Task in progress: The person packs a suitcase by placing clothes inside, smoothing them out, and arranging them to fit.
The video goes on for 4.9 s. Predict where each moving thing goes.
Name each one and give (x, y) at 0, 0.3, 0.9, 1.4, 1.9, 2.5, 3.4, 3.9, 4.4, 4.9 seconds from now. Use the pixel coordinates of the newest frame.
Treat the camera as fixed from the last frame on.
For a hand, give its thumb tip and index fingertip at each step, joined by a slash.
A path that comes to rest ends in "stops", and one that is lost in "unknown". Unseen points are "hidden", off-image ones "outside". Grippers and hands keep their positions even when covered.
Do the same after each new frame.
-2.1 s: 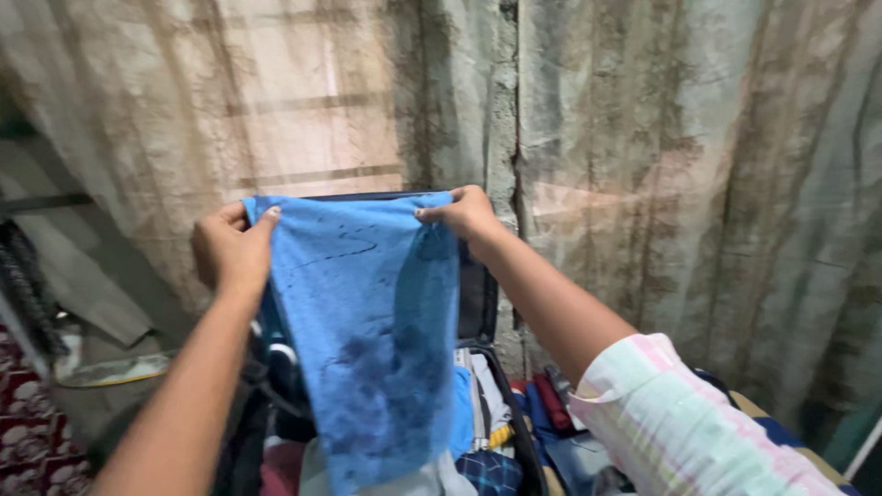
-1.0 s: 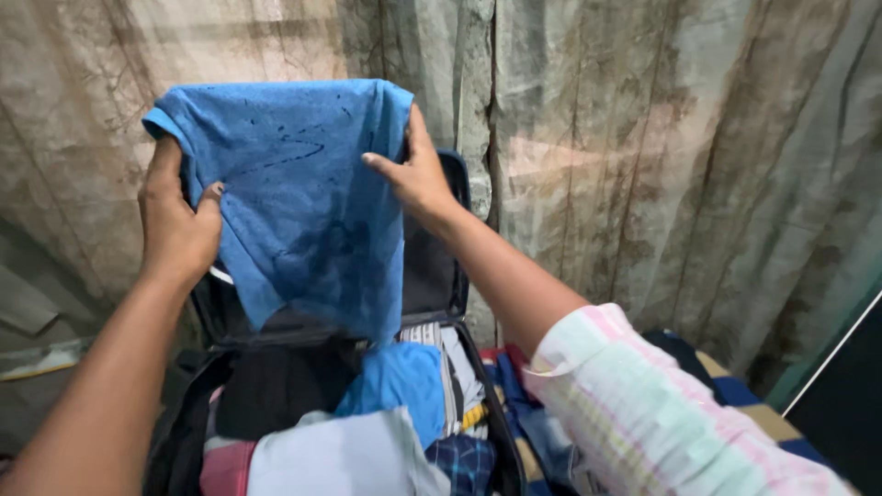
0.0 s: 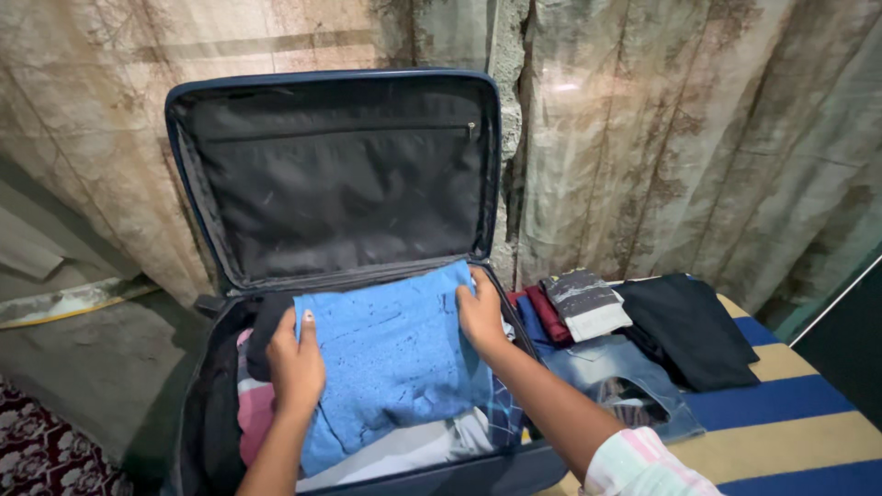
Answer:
light blue speckled shirt: (389, 358) (387, 366) (377, 366) (394, 371) (394, 371) (398, 367) (347, 362) (342, 373) stops
left hand: (309, 319)/(309, 314) (309, 333)/(302, 333) (289, 378)/(287, 392) (350, 349)/(314, 310) (370, 362)/(352, 328) (338, 343)/(309, 352) (275, 291)/(263, 295) (327, 333)/(316, 303) (322, 341)/(312, 315) (334, 338)/(315, 310)
right hand: (460, 291)/(456, 276) (442, 309)/(452, 297) (437, 352)/(439, 348) (445, 320)/(469, 279) (390, 361)/(386, 326) (431, 332)/(462, 303) (400, 308)/(404, 297) (352, 344)/(352, 309) (353, 346)/(354, 312) (360, 353)/(371, 305)

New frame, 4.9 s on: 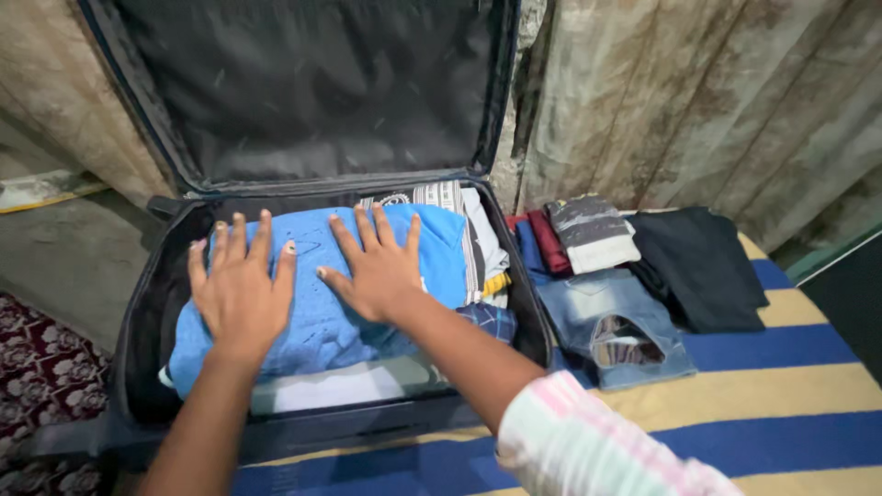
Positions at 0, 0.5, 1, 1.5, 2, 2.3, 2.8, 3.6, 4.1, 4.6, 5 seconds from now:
navy Ocean Drive shirt: (531, 248) (531, 248) (531, 248) (531, 248) (531, 248) (531, 248) (531, 248) (531, 248) (531, 248) (531, 248) (512, 286)
folded denim shorts: (612, 325) (612, 325) (612, 325) (612, 325) (612, 325) (612, 325) (612, 325) (593, 321) (592, 323) (597, 314) (578, 316)
gray and white printed garment: (593, 233) (593, 233) (593, 233) (593, 233) (593, 233) (593, 233) (593, 233) (593, 233) (593, 233) (593, 233) (576, 253)
left hand: (292, 254)/(268, 221) (294, 270)/(271, 238) (294, 270)/(271, 237) (229, 219)/(242, 204) (342, 272)/(309, 239) (351, 281)/(312, 245) (529, 299)/(491, 265) (555, 352)/(556, 333) (554, 359)/(543, 347) (577, 306)/(553, 303) (514, 274)/(492, 262)
right hand: (321, 272)/(336, 218) (331, 282)/(345, 225) (329, 280)/(342, 224) (378, 216)/(368, 214) (395, 249)/(406, 230) (435, 317)/(430, 266) (543, 345)/(528, 304) (655, 376)/(634, 329) (631, 353)/(611, 324) (602, 337)/(595, 311) (567, 249)/(583, 195)

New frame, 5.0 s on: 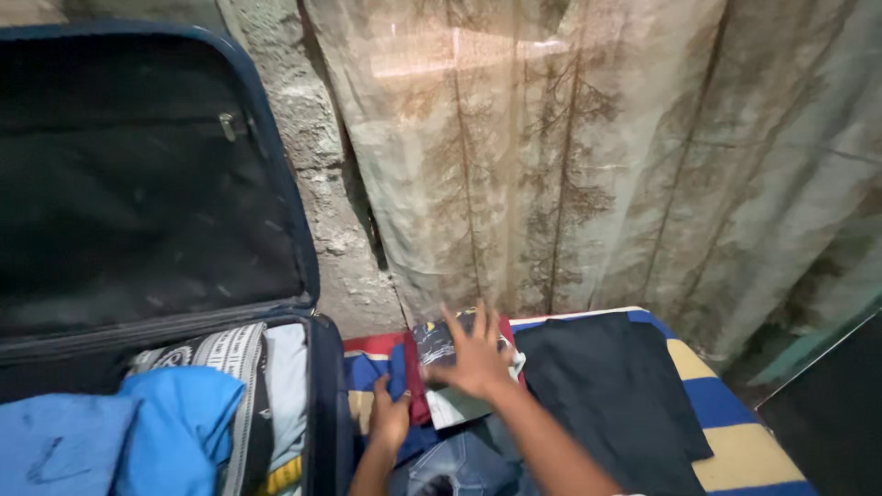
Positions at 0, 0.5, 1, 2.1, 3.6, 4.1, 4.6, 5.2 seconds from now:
navy Ocean Drive shirt: (402, 406) (398, 409) (401, 381) (97, 436) outside outside outside outside
gray and white printed garment: (455, 375) (469, 390) (482, 380) (441, 382) stops
folded maroon garment: (418, 380) (418, 380) (443, 364) (376, 431) stops
left hand: (406, 390)/(385, 374) (370, 368)/(383, 375) (408, 380)/(395, 382) outside/(20, 317) outside outside outside outside
right hand: (427, 379)/(449, 309) (471, 420)/(475, 357) (466, 418)/(487, 359) (49, 399)/(90, 299) outside outside outside outside

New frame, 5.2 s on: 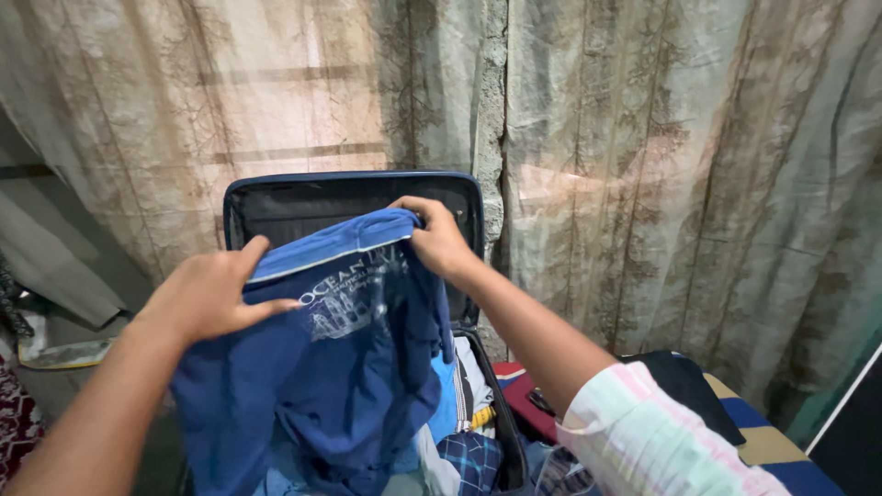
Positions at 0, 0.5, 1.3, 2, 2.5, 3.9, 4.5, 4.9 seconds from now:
navy Ocean Drive shirt: (328, 358) (353, 352) (362, 346) (358, 337) (369, 326) (381, 354) (370, 344) (370, 343)
left hand: (289, 300)/(261, 256) (215, 288)/(235, 246) (323, 250)/(304, 240) (275, 224)/(252, 211) (289, 214)/(343, 234) (345, 248)/(357, 269) (310, 245)/(310, 242) (307, 206)/(301, 227)
right hand: (397, 230)/(383, 219) (403, 246)/(382, 239) (357, 249)/(340, 246) (372, 270)/(378, 201) (390, 199)/(379, 184) (354, 237)/(340, 259) (403, 247)/(458, 221) (401, 224)/(478, 240)

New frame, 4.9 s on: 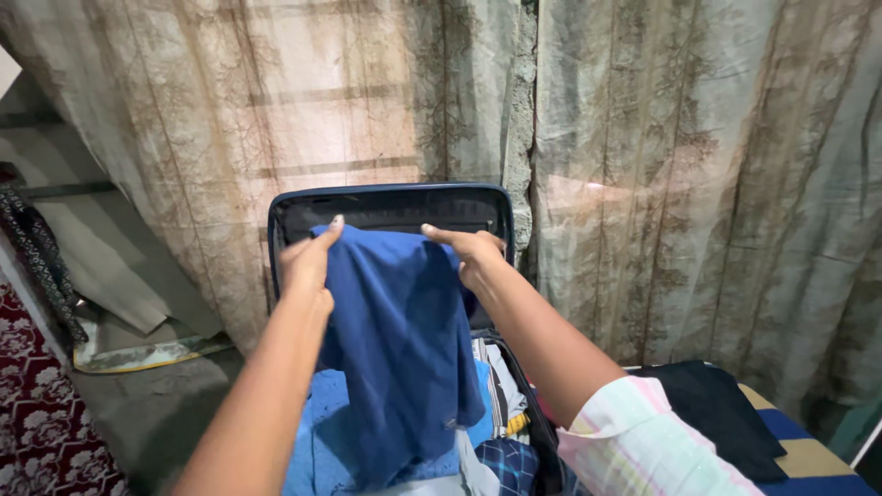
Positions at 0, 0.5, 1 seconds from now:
navy Ocean Drive shirt: (400, 347) (397, 314) (400, 307)
left hand: (344, 214)/(338, 234) (340, 217)/(335, 217) (347, 261)/(328, 200)
right hand: (429, 232)/(502, 248) (431, 231)/(430, 214) (427, 212)/(428, 200)

